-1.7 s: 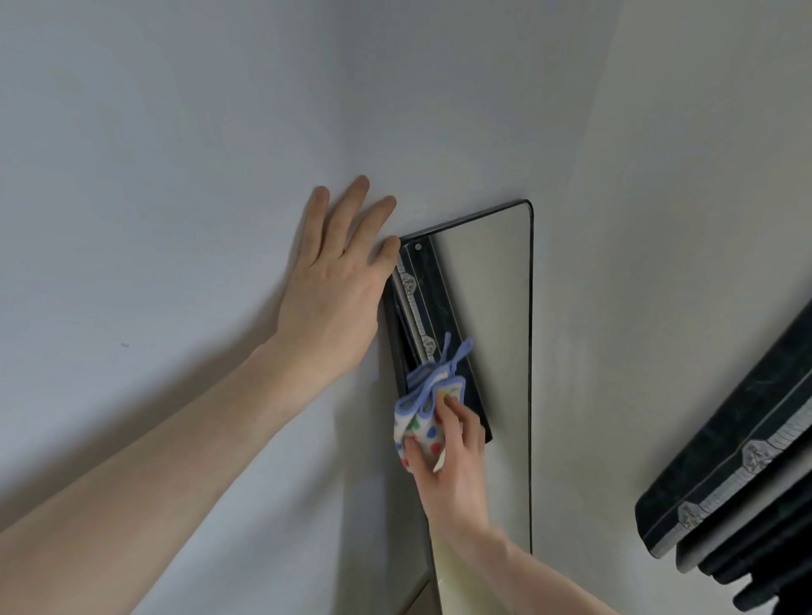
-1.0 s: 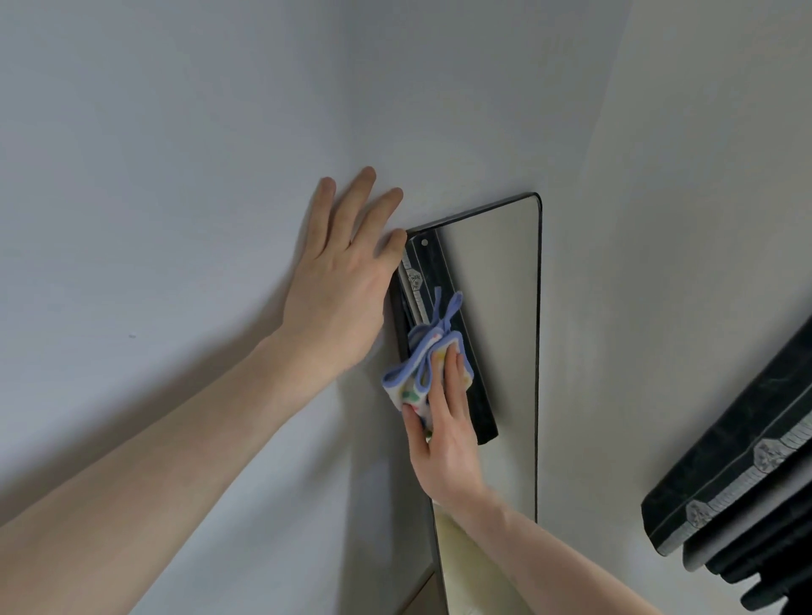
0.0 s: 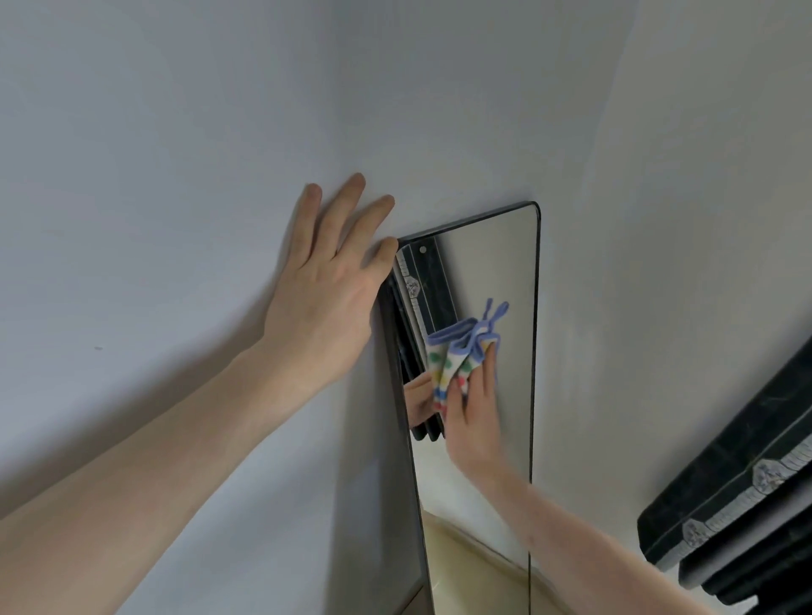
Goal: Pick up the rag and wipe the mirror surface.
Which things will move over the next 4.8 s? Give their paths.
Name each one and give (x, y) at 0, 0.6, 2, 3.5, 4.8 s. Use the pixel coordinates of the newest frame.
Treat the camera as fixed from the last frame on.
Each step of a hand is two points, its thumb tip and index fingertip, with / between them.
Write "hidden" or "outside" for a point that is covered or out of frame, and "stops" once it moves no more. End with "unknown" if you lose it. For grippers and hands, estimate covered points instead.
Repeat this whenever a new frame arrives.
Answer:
polka-dot rag with blue trim: (462, 355) (524, 332) (430, 393) (436, 425) (440, 460)
left hand: (343, 290)/(375, 240) (337, 293)/(373, 243) (396, 351)/(381, 361) (382, 339)/(388, 248) (375, 339)/(388, 249)
right hand: (456, 374)/(485, 338) (514, 342)/(534, 319) (398, 429)/(442, 375) (409, 466)/(451, 409) (415, 483)/(443, 445)

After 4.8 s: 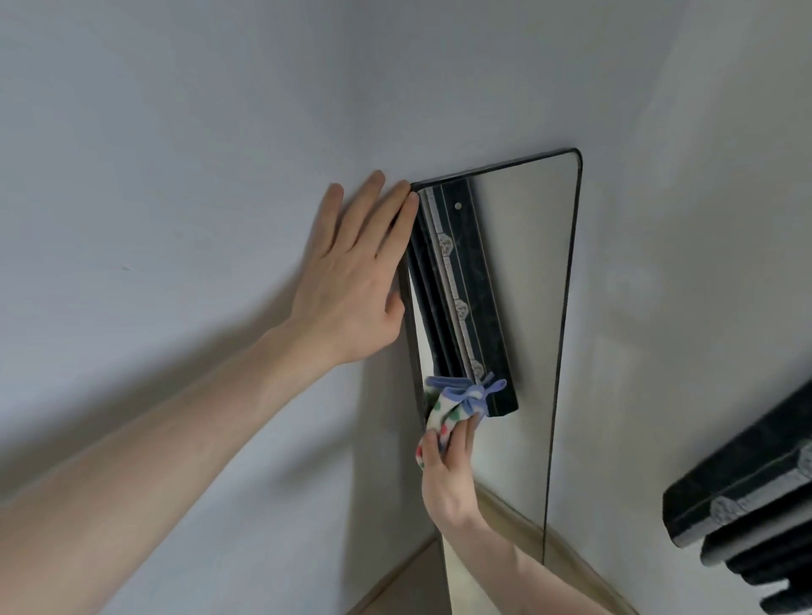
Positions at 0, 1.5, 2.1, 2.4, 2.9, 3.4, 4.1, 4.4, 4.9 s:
polka-dot rag with blue trim: (454, 411) (438, 391) (446, 393) (443, 386) (444, 380) (443, 383) (551, 327) (542, 337) (472, 391)
left hand: (389, 283)/(404, 189) (370, 278)/(404, 190) (369, 276)/(403, 190) (371, 275)/(403, 190) (368, 276)/(404, 190) (368, 276)/(404, 192) (374, 273)/(405, 191) (389, 277)/(405, 197) (412, 349)/(402, 306)
right hand: (428, 429)/(458, 398) (417, 417)/(449, 376) (417, 421)/(463, 374) (418, 412)/(462, 369) (414, 404)/(464, 360) (418, 412)/(458, 372) (540, 336)/(561, 315) (535, 347)/(560, 331) (455, 415)/(488, 376)

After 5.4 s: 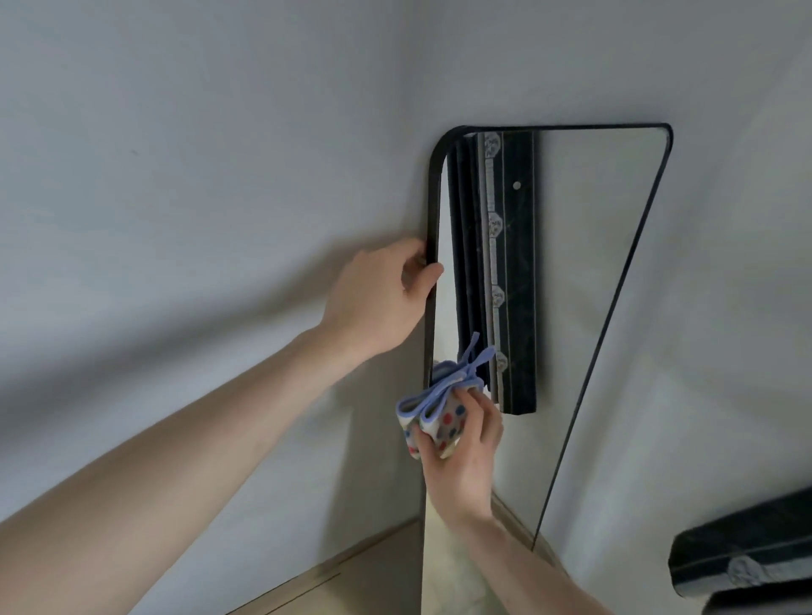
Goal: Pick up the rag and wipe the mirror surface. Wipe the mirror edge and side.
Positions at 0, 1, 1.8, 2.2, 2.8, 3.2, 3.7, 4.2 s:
polka-dot rag with blue trim: (444, 410) (435, 459) (433, 387) (427, 464) (423, 488) (425, 479) (440, 505) (543, 435)
left hand: (437, 261)/(429, 271) (434, 268)/(422, 293) (433, 310)/(403, 339) (432, 355)/(424, 359) (430, 412)/(415, 394) (428, 416)/(411, 400) (425, 412)/(410, 423) (423, 417)/(414, 443)
right hand: (418, 433)/(456, 391) (415, 489)/(450, 443) (419, 415)/(448, 377) (416, 486)/(437, 446) (417, 503)/(433, 475) (420, 495)/(439, 465) (431, 516)/(451, 489) (530, 444)/(561, 423)

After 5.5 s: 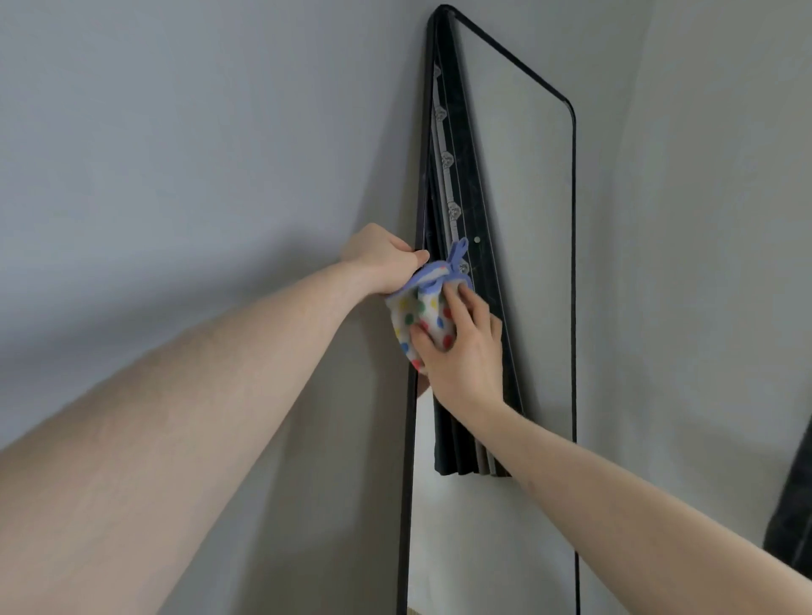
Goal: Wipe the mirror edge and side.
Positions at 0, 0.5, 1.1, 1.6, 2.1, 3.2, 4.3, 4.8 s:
polka-dot rag with blue trim: (428, 311) (435, 405) (555, 397) (479, 385) (442, 402) (428, 362) (424, 457) (499, 464)
left hand: (421, 251)/(407, 269) (425, 250)/(416, 263) (424, 256)/(408, 282) (390, 400)/(407, 368) (403, 517)/(420, 482) (389, 580)/(417, 562) (380, 599)/(415, 569) (395, 599)/(434, 589)
right hand: (417, 329)/(449, 284) (424, 428)/(455, 374) (543, 406)/(567, 380) (475, 401)/(506, 354) (432, 431)/(457, 373) (407, 387)/(444, 333) (402, 493)/(438, 428) (491, 479)/(520, 433)

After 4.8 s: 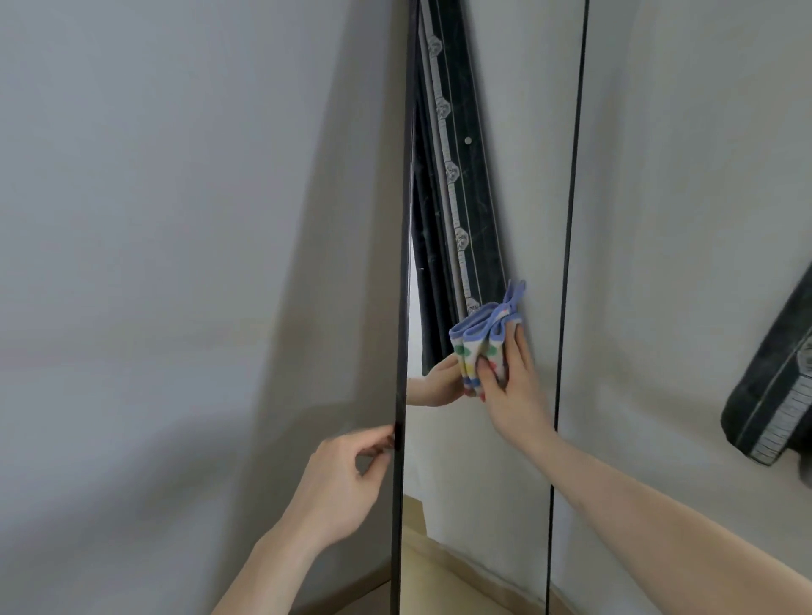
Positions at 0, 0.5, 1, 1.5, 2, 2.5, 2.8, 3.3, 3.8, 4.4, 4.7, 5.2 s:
polka-dot rag with blue trim: (487, 342) (541, 395) (452, 281) (419, 359) (414, 355) (423, 321) (416, 371) (416, 361) (413, 502) (412, 359) (407, 434) (411, 331)
left hand: (389, 450)/(424, 436) (387, 426)/(404, 390) (367, 439)/(408, 418) (335, 478)/(378, 455) (316, 465)/(356, 439) (317, 466)/(357, 439) (314, 464)/(359, 433) (310, 466)/(353, 431) (324, 452)/(367, 414) (326, 411)/(356, 369) (319, 414)/(354, 374) (321, 417)/(354, 377)
right hand: (480, 355)/(509, 314) (530, 392)/(554, 373) (438, 296)/(473, 251) (391, 389)/(431, 321) (394, 391)/(427, 323) (403, 342)/(432, 288) (393, 393)/(421, 342) (393, 386)/(427, 334) (383, 530)/(413, 477) (387, 381)/(425, 343) (382, 459)/(416, 412) (388, 352)/(425, 315)

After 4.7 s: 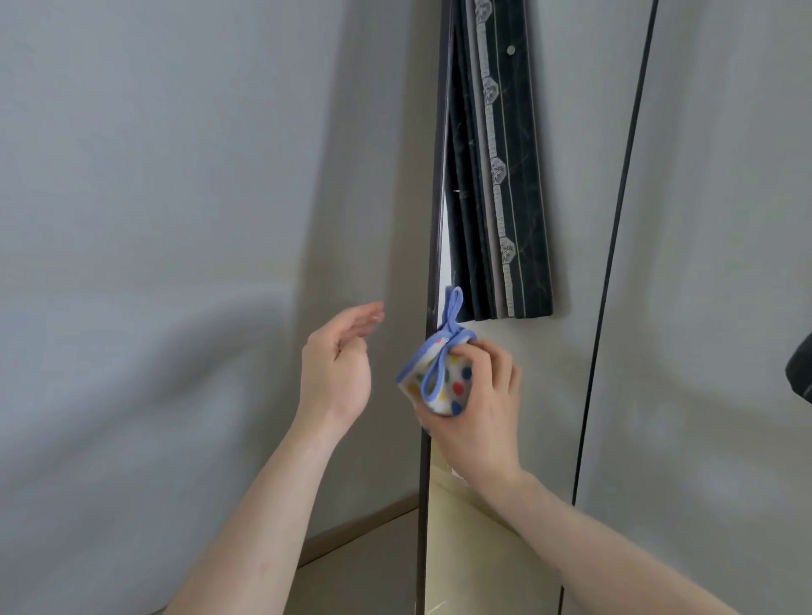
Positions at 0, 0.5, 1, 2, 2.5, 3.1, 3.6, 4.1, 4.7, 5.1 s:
polka-dot rag with blue trim: (440, 373) (447, 262) (446, 432) (523, 434) (446, 367) (436, 437) (435, 451) (447, 420) (492, 446) (556, 445)
left hand: (348, 350)/(384, 309) (349, 353)/(383, 313) (401, 349)/(420, 319) (416, 348)/(428, 331) (365, 342)/(397, 316) (392, 346)/(419, 317) (405, 345)/(428, 318) (411, 347)/(442, 319) (417, 341)/(440, 321) (426, 335)/(438, 321)
right hand: (413, 397)/(450, 351) (421, 286)/(463, 244) (423, 454)/(460, 404) (510, 437)/(537, 425) (426, 375)/(472, 337) (415, 460)/(456, 412) (414, 484)/(453, 429) (429, 451)/(462, 396) (477, 470)/(522, 423) (546, 452)/(578, 434)

